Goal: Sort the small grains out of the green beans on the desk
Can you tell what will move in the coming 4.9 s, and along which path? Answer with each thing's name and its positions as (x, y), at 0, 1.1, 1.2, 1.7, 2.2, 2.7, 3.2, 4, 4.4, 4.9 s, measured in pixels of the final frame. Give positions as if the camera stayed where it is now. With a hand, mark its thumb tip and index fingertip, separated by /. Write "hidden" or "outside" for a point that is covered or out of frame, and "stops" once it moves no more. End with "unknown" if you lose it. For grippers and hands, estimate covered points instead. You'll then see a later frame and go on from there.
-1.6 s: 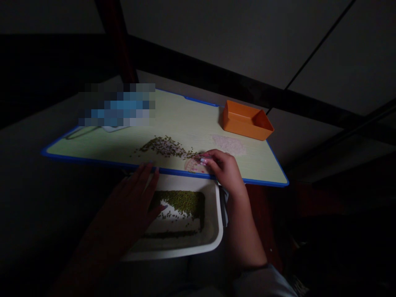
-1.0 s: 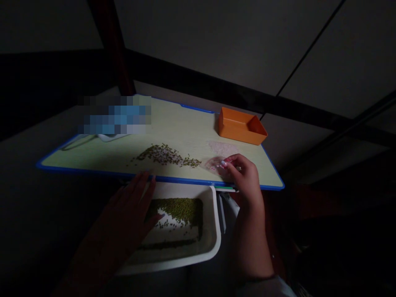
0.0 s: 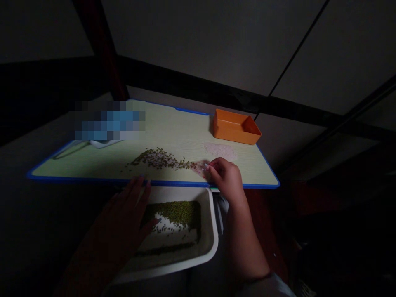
clear pink plastic protractor: (203, 167) (211, 164) (212, 163) (215, 160) (198, 157) (198, 160) (203, 171) (215, 164) (210, 167) (216, 163)
right hand: (208, 167)/(208, 169) (219, 163)/(219, 164) (220, 163)/(220, 164) (222, 158)/(223, 160) (206, 155)/(205, 156) (206, 158)/(206, 159) (210, 169)/(211, 171) (223, 164)/(223, 166) (218, 165)/(219, 168) (223, 161)/(223, 164)

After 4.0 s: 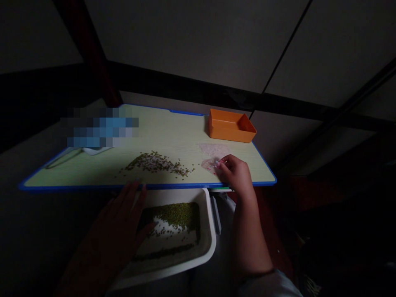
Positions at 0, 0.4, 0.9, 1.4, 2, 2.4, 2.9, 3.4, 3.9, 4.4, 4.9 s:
clear pink plastic protractor: (211, 164) (205, 167) (212, 163) (209, 160) (211, 154) (200, 158) (198, 165) (205, 165) (202, 170) (201, 175) (205, 168)
right hand: (219, 163)/(219, 165) (213, 166)/(214, 168) (218, 161)/(219, 164) (216, 159)/(216, 161) (219, 153)/(219, 154) (207, 156)/(206, 156) (204, 160)/(203, 160) (213, 161)/(210, 160) (209, 165)/(206, 165) (207, 169)/(204, 169) (213, 164)/(211, 165)

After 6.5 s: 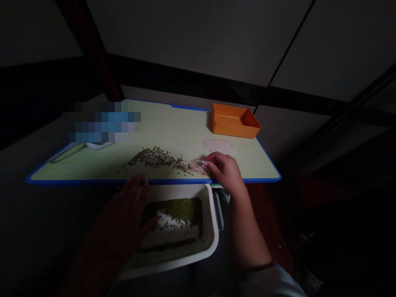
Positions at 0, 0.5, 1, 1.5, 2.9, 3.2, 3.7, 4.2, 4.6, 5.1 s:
clear pink plastic protractor: (199, 166) (199, 167) (196, 169) (189, 169) (184, 170) (187, 170) (184, 173) (204, 161) (204, 164) (202, 167)
right hand: (204, 163)/(205, 164) (206, 163)/(206, 165) (202, 164)/(202, 165) (197, 164)/(197, 165) (192, 166)/(191, 166) (194, 165)/(193, 165) (189, 167)/(188, 167) (214, 157)/(213, 159) (213, 160)/(213, 162) (208, 164)/(209, 165)

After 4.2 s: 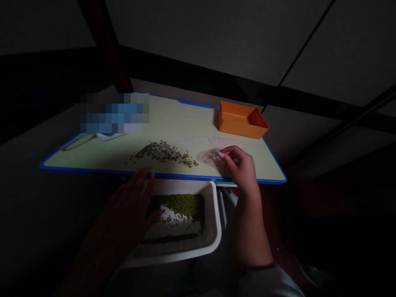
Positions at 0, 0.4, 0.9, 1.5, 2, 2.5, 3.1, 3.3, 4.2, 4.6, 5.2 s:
clear pink plastic protractor: (210, 158) (210, 161) (207, 163) (213, 157) (224, 150) (200, 146) (193, 155) (195, 157) (213, 162) (210, 163) (209, 167)
right hand: (220, 155)/(219, 156) (220, 158)/(219, 159) (214, 161)/(215, 162) (220, 155)/(221, 157) (230, 149)/(230, 151) (206, 144)/(207, 146) (202, 151)/(199, 151) (203, 153)/(201, 153) (222, 158)/(220, 159) (219, 159)/(217, 160) (217, 162)/(214, 162)

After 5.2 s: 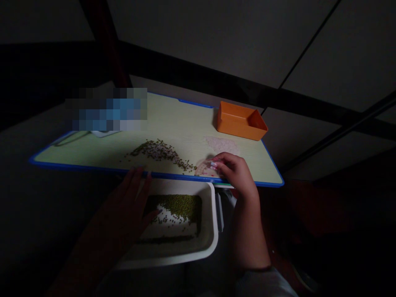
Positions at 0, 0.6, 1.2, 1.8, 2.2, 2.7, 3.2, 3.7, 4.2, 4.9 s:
clear pink plastic protractor: (205, 168) (207, 165) (203, 160) (207, 162) (200, 158) (201, 160) (208, 165) (209, 166) (212, 169) (208, 168)
right hand: (214, 163)/(211, 163) (216, 160)/(214, 161) (212, 156)/(209, 157) (216, 158)/(213, 159) (209, 154)/(207, 154) (209, 155)/(207, 156) (216, 159)/(213, 160) (217, 160)/(215, 162) (219, 163)/(218, 164) (215, 162)/(214, 164)

